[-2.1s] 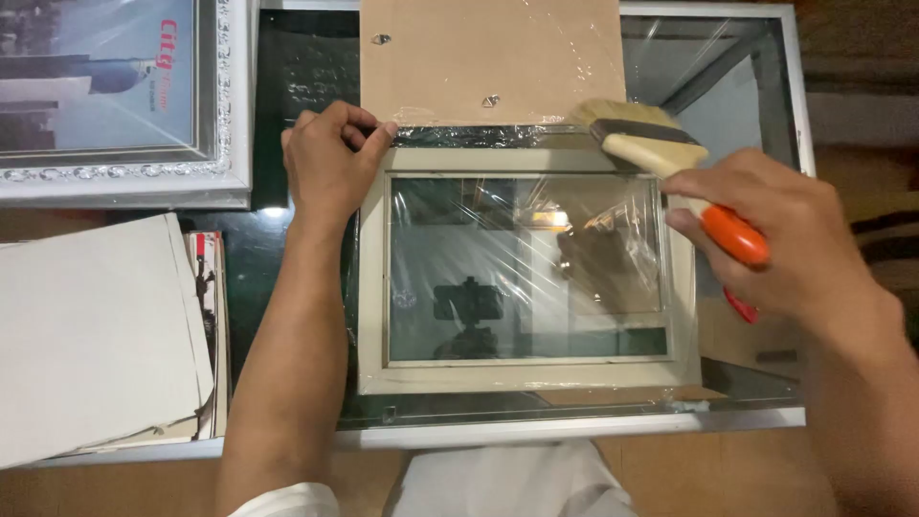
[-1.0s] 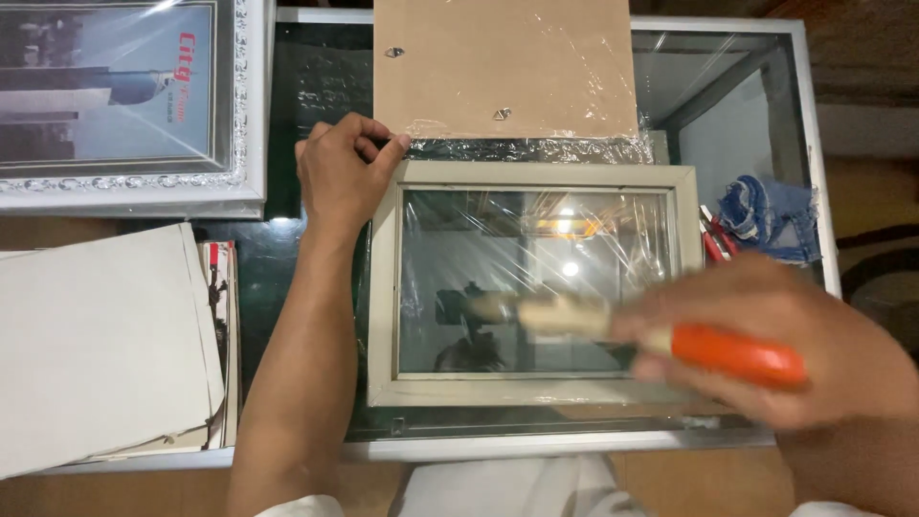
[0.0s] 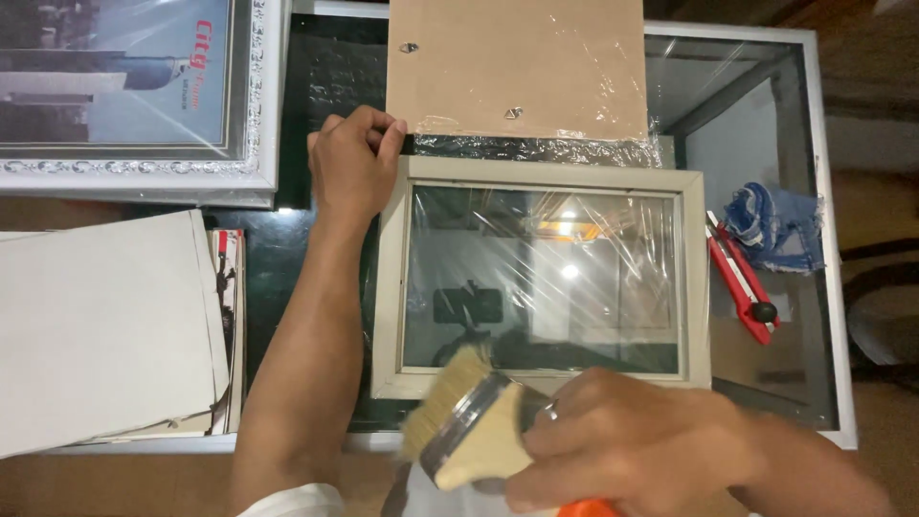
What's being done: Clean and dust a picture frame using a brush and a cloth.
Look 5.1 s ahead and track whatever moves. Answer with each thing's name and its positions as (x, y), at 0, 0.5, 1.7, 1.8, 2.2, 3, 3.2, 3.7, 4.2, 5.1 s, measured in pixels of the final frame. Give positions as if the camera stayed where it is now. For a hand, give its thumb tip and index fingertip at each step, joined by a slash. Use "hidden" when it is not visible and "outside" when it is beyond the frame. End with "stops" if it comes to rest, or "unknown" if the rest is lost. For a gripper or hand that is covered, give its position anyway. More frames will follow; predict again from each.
paintbrush with orange-tipped handle: (503, 442) (609, 305) (675, 184) (676, 161) (515, 120) (334, 187) (414, 178) (589, 209) (514, 216) (518, 276)
left hand: (396, 127)/(391, 138) (608, 319)/(614, 297) (672, 191)/(677, 158) (696, 156)/(673, 127) (519, 78)/(519, 72) (343, 189)/(342, 174) (431, 176)/(424, 166) (598, 204)/(600, 198) (522, 217)/(521, 205) (526, 278)/(526, 261)
right hand: (552, 514)/(520, 496) (713, 213)/(660, 184) (781, 152)/(695, 144) (778, 151)/(692, 141) (770, 147)/(694, 135) (750, 139)/(690, 139) (748, 139)/(688, 141) (770, 142)/(692, 141) (758, 136)/(691, 139) (758, 136)/(691, 140)

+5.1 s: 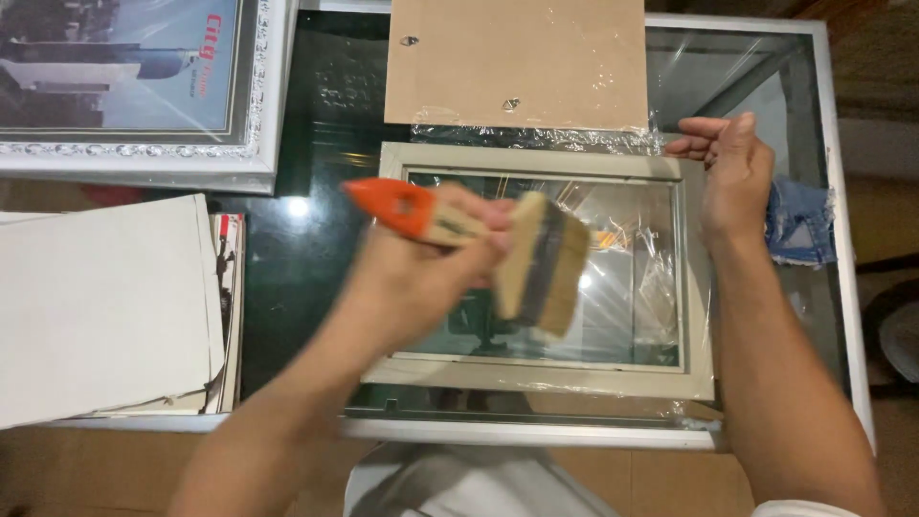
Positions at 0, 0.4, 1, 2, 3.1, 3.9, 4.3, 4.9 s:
paintbrush with orange-tipped handle: (495, 247) (536, 278) (633, 274) (625, 223) (545, 200) (610, 179) (261, 167) (517, 220)
left hand: (503, 249)/(503, 233) (536, 279)/(542, 266) (624, 281)/(637, 262) (630, 222)/(633, 211) (553, 198)/(555, 185) (610, 175)/(620, 163) (261, 156)/(254, 159) (522, 222)/(528, 208)
right hand: (750, 117)/(685, 126) (749, 117)/(686, 126) (757, 116)/(689, 129) (789, 119)/(694, 124) (771, 117)/(693, 124) (774, 118)/(696, 124) (762, 115)/(693, 123) (773, 120)/(699, 126)

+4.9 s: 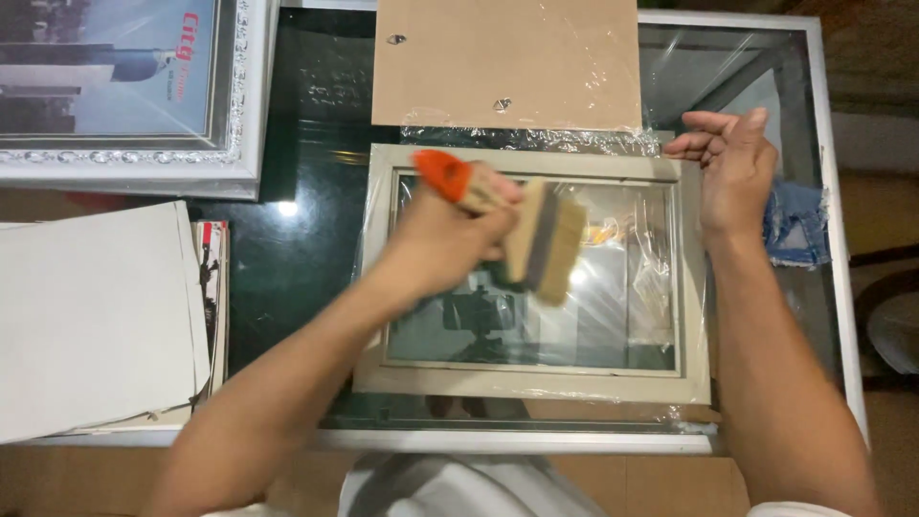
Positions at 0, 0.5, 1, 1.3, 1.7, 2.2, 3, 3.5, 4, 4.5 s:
paintbrush with orange-tipped handle: (505, 218) (440, 224) (407, 286) (326, 257) (669, 244) (689, 176) (562, 293) (561, 273) (501, 153) (416, 16)
left hand: (511, 220)/(517, 206) (438, 226)/(431, 207) (404, 292)/(408, 285) (324, 272)/(322, 249) (681, 239)/(672, 220) (710, 169)/(680, 160) (577, 294)/(561, 285) (579, 281)/(569, 269) (510, 155)/(516, 143) (429, 13)/outside

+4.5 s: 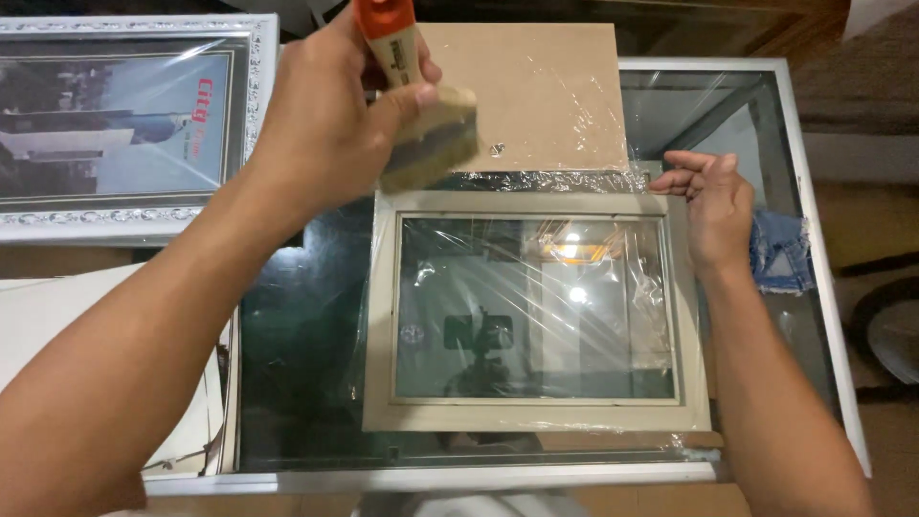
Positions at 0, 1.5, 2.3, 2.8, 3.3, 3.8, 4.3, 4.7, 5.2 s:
paintbrush with orange-tipped handle: (414, 98) (585, 316) (589, 90) (604, 95) (652, 204) (667, 292) (642, 263) (302, 222) (611, 235)
left hand: (425, 94)/(419, 57) (599, 317)/(598, 288) (603, 75)/(591, 63) (620, 98)/(601, 75) (667, 198)/(653, 180) (687, 292)/(676, 265) (661, 255)/(662, 209) (300, 207)/(285, 191) (618, 234)/(613, 228)
right hand: (733, 155)/(674, 159) (737, 160)/(668, 159) (731, 164)/(672, 165) (742, 163)/(670, 162) (789, 178)/(693, 129) (795, 176)/(694, 127) (774, 174)/(686, 128) (748, 166)/(681, 136) (763, 177)/(682, 137)

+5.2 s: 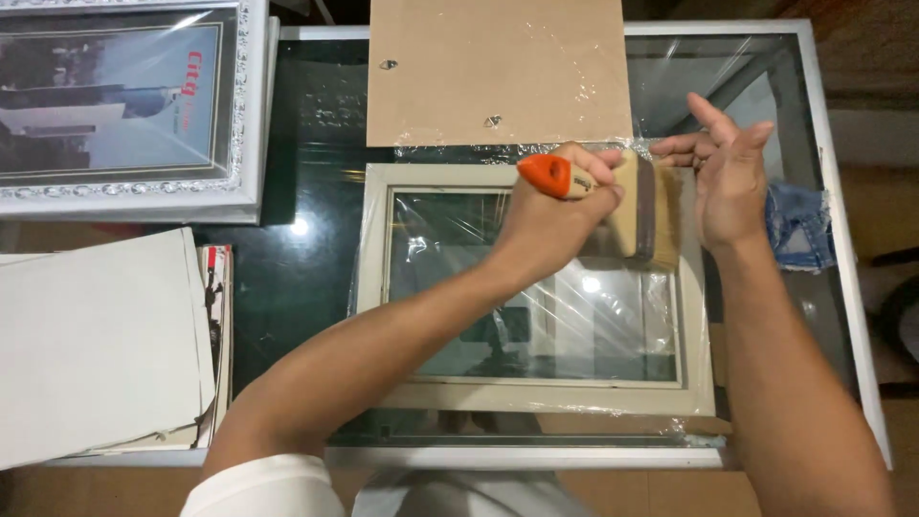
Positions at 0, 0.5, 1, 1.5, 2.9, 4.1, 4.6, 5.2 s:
paintbrush with orange-tipped handle: (606, 198) (253, 215) (623, 248) (257, 211) (572, 306) (437, 297) (475, 309) (495, 304)
left hand: (613, 196)/(608, 191) (266, 212)/(248, 211) (623, 246)/(621, 241) (274, 213)/(250, 212) (573, 304)/(578, 281) (457, 297)/(461, 282) (497, 300)/(499, 295) (526, 306)/(522, 298)
right hand: (773, 133)/(690, 99) (750, 130)/(680, 105) (763, 129)/(688, 102) (750, 128)/(681, 103) (752, 126)/(686, 106) (737, 124)/(678, 108) stops

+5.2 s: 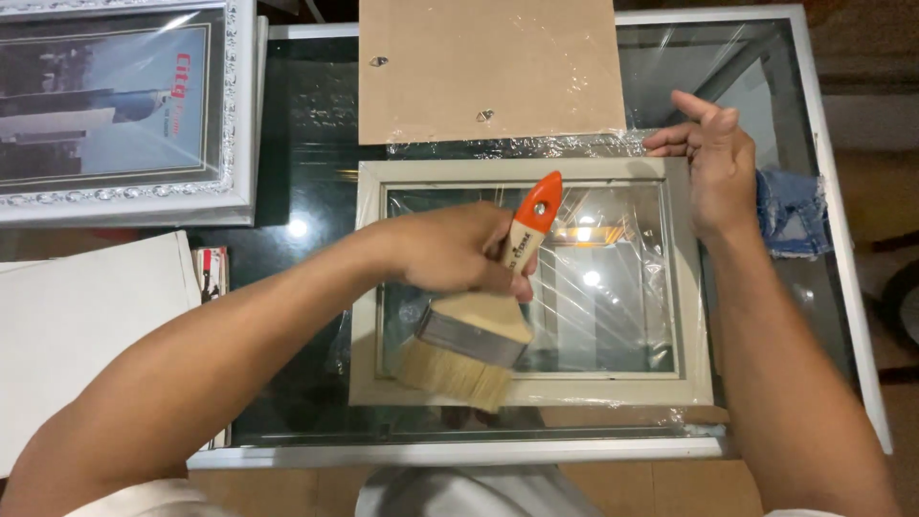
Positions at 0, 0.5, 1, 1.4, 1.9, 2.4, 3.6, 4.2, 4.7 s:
paintbrush with orange-tipped handle: (491, 294) (527, 280) (526, 167) (517, 116) (535, 193) (543, 227) (599, 118) (639, 70) (624, 205)
left hand: (521, 296)/(517, 288) (556, 277)/(546, 264) (548, 153)/(537, 138) (540, 105)/(528, 86) (561, 188)/(542, 180) (570, 221)/(559, 213) (611, 104)/(614, 96) (628, 90)/(664, 16) (647, 207)/(636, 200)

